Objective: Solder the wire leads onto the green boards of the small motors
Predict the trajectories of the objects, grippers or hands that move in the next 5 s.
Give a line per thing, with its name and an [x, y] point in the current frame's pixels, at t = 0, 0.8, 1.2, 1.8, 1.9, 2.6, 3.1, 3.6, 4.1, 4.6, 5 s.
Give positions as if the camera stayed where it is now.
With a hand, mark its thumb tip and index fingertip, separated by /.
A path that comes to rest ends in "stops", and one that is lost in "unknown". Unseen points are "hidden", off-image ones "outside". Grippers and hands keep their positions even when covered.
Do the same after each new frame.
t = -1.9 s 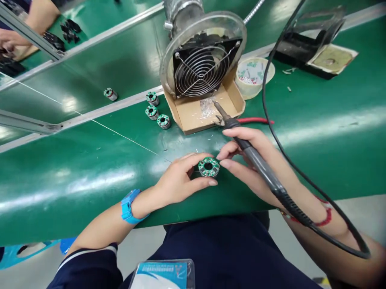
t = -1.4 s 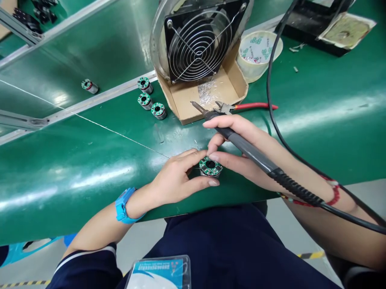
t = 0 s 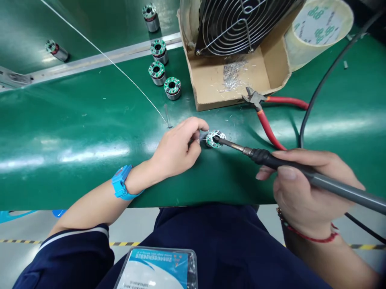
soldering iron: [296, 171] hidden hidden hidden [332, 101] [286, 145] [294, 108] [318, 106] [321, 97] [334, 142] [324, 156]
red-handled wire cutters: [263, 106] [263, 106] [263, 106] [263, 106] [263, 106] [251, 150] [256, 100] [252, 114] stops
solder wire: [142, 92] [144, 104] [145, 109] [143, 109] [142, 107] [143, 110] [109, 76] [60, 41] outside [97, 113] [137, 122]
small motor with green board: [215, 140] [216, 139] [216, 139] [215, 139] [216, 139] [217, 144] [198, 103] outside [88, 9] stops
small motor with green board: [150, 16] [150, 16] [150, 16] [150, 16] [150, 16] [150, 16] [150, 16] [150, 16] [31, 16] [194, 145] [238, 161]
left hand: [192, 142]/[206, 135] [206, 148]/[220, 133] [207, 148]/[220, 135] [209, 150]/[220, 127] [210, 149]/[220, 131] [220, 156]/[215, 139] [203, 119]/[194, 97] [127, 27]/[114, 16] [84, 62]/[76, 55] [197, 154]/[197, 137] [245, 180]/[248, 151]

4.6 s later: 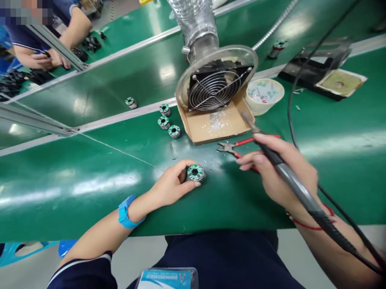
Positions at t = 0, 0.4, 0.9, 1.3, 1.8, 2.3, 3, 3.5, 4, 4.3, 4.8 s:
soldering iron: [285, 170] [277, 181] [262, 186] [227, 169] [252, 176] [279, 190] [276, 186] [286, 161] [295, 139] [270, 143] [275, 157]
red-handled wire cutters: [235, 149] [235, 149] [235, 149] [235, 149] [235, 149] [235, 149] [235, 149] [235, 149] [235, 149] [238, 150] [248, 171]
solder wire: [127, 153] [153, 160] [158, 163] [145, 150] [152, 148] [155, 148] [157, 146] [158, 146] [157, 147] [157, 144] [156, 148]
small motor with green board: [195, 173] [228, 186] [227, 189] [217, 164] [217, 166] [217, 166] [216, 166] [216, 166] [215, 166] [215, 167] [214, 170]
left hand: [198, 181]/[197, 166] [234, 202]/[235, 178] [235, 202]/[231, 179] [204, 175]/[205, 155] [204, 172]/[206, 171] [198, 168]/[201, 171] [207, 170]/[215, 158] [208, 170]/[216, 159] [209, 172]/[213, 153] [213, 174]/[219, 159] [219, 178]/[212, 165]
right hand: [249, 157]/[250, 135] [234, 176]/[228, 149] [231, 177]/[225, 164] [217, 172]/[212, 155] [224, 168]/[227, 153] [255, 183]/[256, 172] [252, 177]/[250, 171] unknown

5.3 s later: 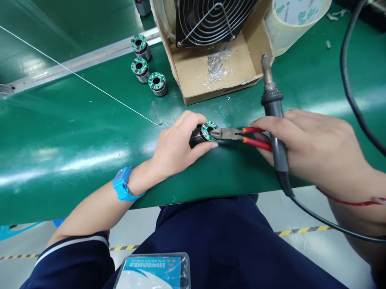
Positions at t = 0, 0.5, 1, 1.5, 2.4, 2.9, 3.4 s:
soldering iron: [276, 128] [297, 73] [309, 87] [333, 86] [289, 128] [286, 135] [276, 139]
red-handled wire cutters: [242, 135] [252, 92] [255, 88] stops
solder wire: [130, 108] [30, 52] [37, 39] [41, 92] [122, 118] [128, 119] [129, 119]
small motor with green board: [209, 132] outside outside stops
small motor with green board: [143, 6] [143, 6] [105, 1] [123, 97] [220, 152] stops
left hand: [212, 143]/[206, 127] [107, 29]/[97, 22] [115, 18]/outside [134, 110]/[130, 96] [230, 171]/[234, 143] [227, 171]/[234, 143] [225, 171]/[231, 147]
right hand: [251, 139]/[252, 126] [255, 95]/[264, 74] [284, 79]/[289, 54] [299, 73]/[310, 43] [231, 137]/[223, 99] [232, 135]/[231, 107] [231, 138]/[228, 116]

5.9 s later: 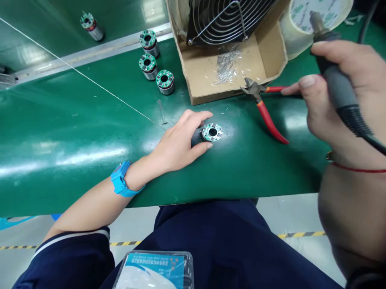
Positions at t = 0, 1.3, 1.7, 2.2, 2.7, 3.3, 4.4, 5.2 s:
soldering iron: [338, 80] [298, 82] [318, 99] [320, 92] [350, 118] [301, 138] [232, 142] [295, 158]
solder wire: [133, 108] [61, 40] [24, 32] outside [98, 83] [127, 124] [118, 104] [153, 82]
small motor with green board: [211, 133] hidden outside outside stops
small motor with green board: [91, 26] [91, 26] [91, 26] outside [172, 121] [228, 155] [219, 131] [218, 132]
left hand: [205, 143]/[213, 118] [173, 66]/[157, 48] [125, 24]/[116, 15] [56, 40]/[43, 34] [177, 135]/[179, 119] [240, 174]/[237, 148] [184, 134]/[192, 126] [200, 135]/[214, 132]
right hand: [303, 87]/[312, 53] [256, 106]/[276, 84] [293, 86]/[298, 55] [283, 87]/[321, 25] [285, 110]/[318, 71] [236, 141]/[236, 103] [222, 139]/[207, 116] [264, 155]/[271, 143]

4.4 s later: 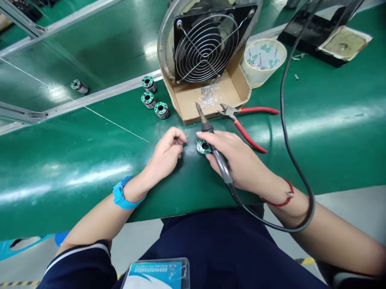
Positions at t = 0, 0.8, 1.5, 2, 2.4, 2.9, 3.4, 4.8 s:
soldering iron: [217, 154] [263, 165] [275, 132] [284, 111] [278, 113] [262, 144] [260, 115] hidden
red-handled wire cutters: [237, 116] [237, 116] [237, 116] [237, 116] [244, 119] [231, 153] [230, 112] [235, 115]
solder wire: [127, 131] [152, 114] [140, 127] [140, 128] [137, 129] [140, 128] [79, 81] [63, 108]
small motor with green board: [204, 147] [203, 147] [203, 147] [204, 148] [202, 148] [202, 151] [141, 83] [75, 82]
small motor with green board: [148, 84] [148, 84] [148, 84] [148, 84] [148, 84] [148, 84] hidden [141, 125]
left hand: [180, 150]/[185, 143] [192, 150]/[203, 147] [201, 155]/[209, 141] [202, 157]/[209, 136] [203, 157]/[207, 140] [207, 158]/[202, 144] [154, 89]/[143, 80] [143, 133]/[142, 119]
right hand: [210, 153]/[195, 135] [243, 164]/[244, 154] unknown

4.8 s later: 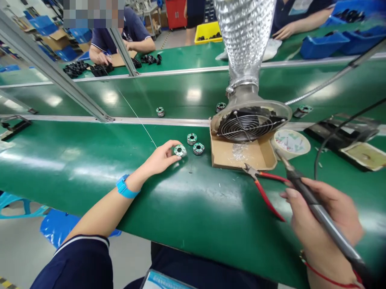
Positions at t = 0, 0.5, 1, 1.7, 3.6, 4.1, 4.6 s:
soldering iron: hidden [287, 214] [276, 214] [244, 204] hidden [316, 193] [295, 202]
red-handled wire cutters: [258, 177] [258, 177] [258, 177] [258, 177] [258, 177] [258, 177] [261, 202]
solder wire: [142, 124] [178, 158] [182, 165] [178, 160] [181, 155] stops
small motor with green board: [179, 151] [239, 206] [239, 213] [231, 192] stops
left hand: [181, 158]/[183, 148] [236, 216]/[243, 197] [240, 226]/[245, 206] [211, 202]/[221, 167] [222, 192]/[230, 184] [225, 198]/[234, 184] [229, 201]/[230, 188]

